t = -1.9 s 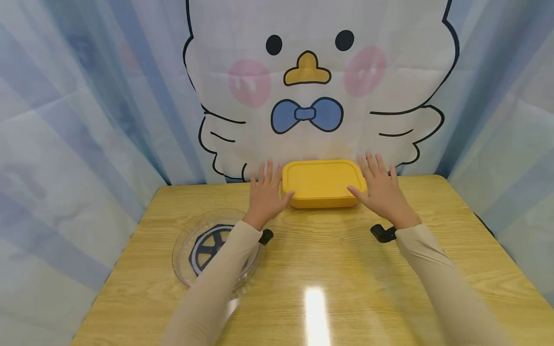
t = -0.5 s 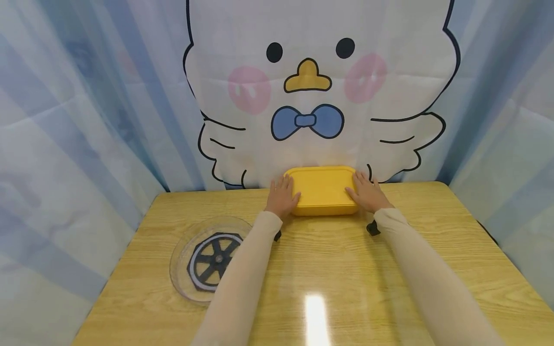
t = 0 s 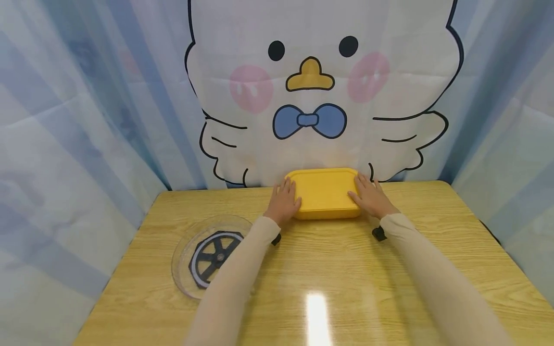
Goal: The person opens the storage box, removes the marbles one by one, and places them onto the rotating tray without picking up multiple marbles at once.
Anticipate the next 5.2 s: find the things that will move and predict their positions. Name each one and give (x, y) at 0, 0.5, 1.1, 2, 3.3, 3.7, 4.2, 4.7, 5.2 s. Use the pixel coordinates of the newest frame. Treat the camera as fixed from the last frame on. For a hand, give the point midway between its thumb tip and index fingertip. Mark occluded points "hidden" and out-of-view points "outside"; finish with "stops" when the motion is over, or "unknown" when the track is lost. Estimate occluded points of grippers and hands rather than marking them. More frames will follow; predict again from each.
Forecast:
yellow storage box: (325, 209) (327, 218) (329, 231) (332, 239) (328, 249) (324, 244) (321, 243) (320, 237) (320, 237)
yellow box lid: (325, 189) (326, 200) (328, 212) (333, 224) (328, 238) (323, 233) stops
left hand: (299, 188) (299, 198) (300, 212) (321, 224) (319, 223) (308, 242) (295, 256) unknown

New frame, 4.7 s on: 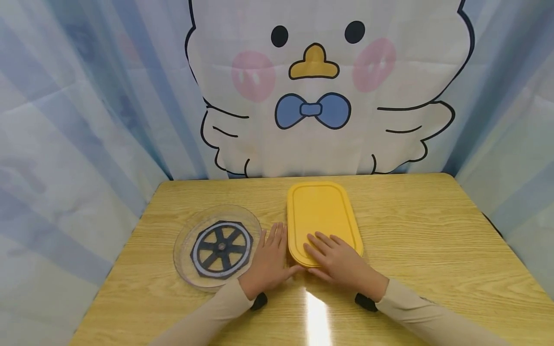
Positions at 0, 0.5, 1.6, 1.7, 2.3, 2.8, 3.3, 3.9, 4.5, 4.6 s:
yellow box lid: (323, 223) (324, 223) (331, 201) (338, 194) hidden hidden (399, 222) (394, 222) stops
right hand: (307, 256) (319, 259) (340, 227) (351, 217) unknown

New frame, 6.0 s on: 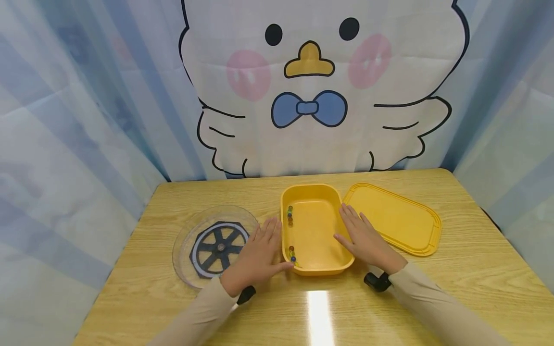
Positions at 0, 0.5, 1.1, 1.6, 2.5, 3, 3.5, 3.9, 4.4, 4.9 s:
left hand: (288, 241) (227, 219) (191, 226) (186, 230) (182, 235) stops

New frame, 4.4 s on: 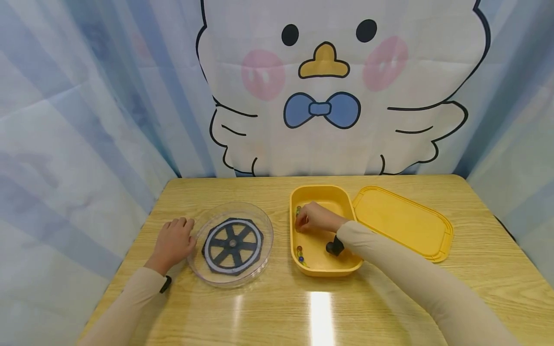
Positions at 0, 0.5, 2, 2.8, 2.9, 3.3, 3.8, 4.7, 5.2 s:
brownish glass marble: (298, 226) (297, 226) (247, 209) (242, 225) stops
right hand: (299, 229) (298, 230) (249, 210) (243, 224) (244, 226) (244, 229) (245, 226) (290, 217) (302, 222)

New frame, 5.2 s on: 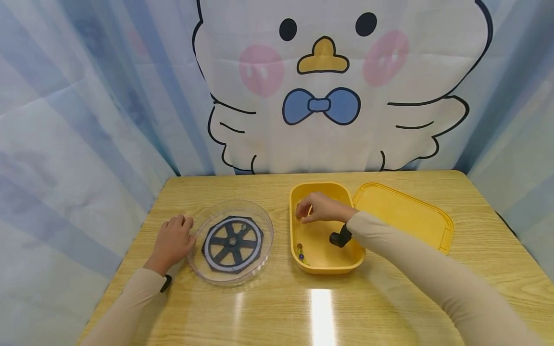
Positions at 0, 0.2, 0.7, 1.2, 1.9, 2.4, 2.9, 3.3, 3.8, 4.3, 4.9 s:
dark glass marble: hidden hidden hidden (298, 219) (299, 221) (300, 210) (281, 202) (255, 209) (237, 225) (234, 240) (232, 245)
right hand: (301, 219) (301, 218) (299, 219) (299, 220) (300, 224) (302, 213) (282, 203) (257, 209) (239, 224) (236, 240) (234, 246)

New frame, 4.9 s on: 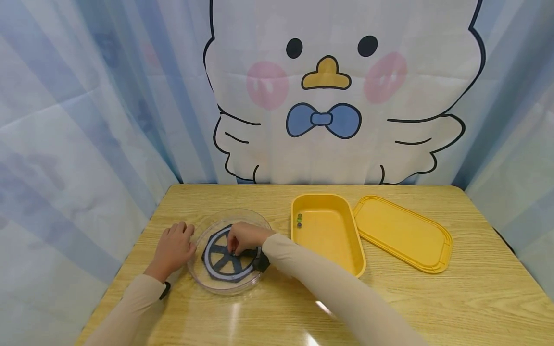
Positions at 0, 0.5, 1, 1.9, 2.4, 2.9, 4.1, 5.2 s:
blue-green glass marble: (299, 225) (299, 225) (299, 225) (299, 225) (299, 225) (299, 226) (300, 214) (232, 227)
right hand: (236, 253) (236, 251) (254, 233) (295, 218) (299, 223) (299, 226) (300, 216) (234, 228)

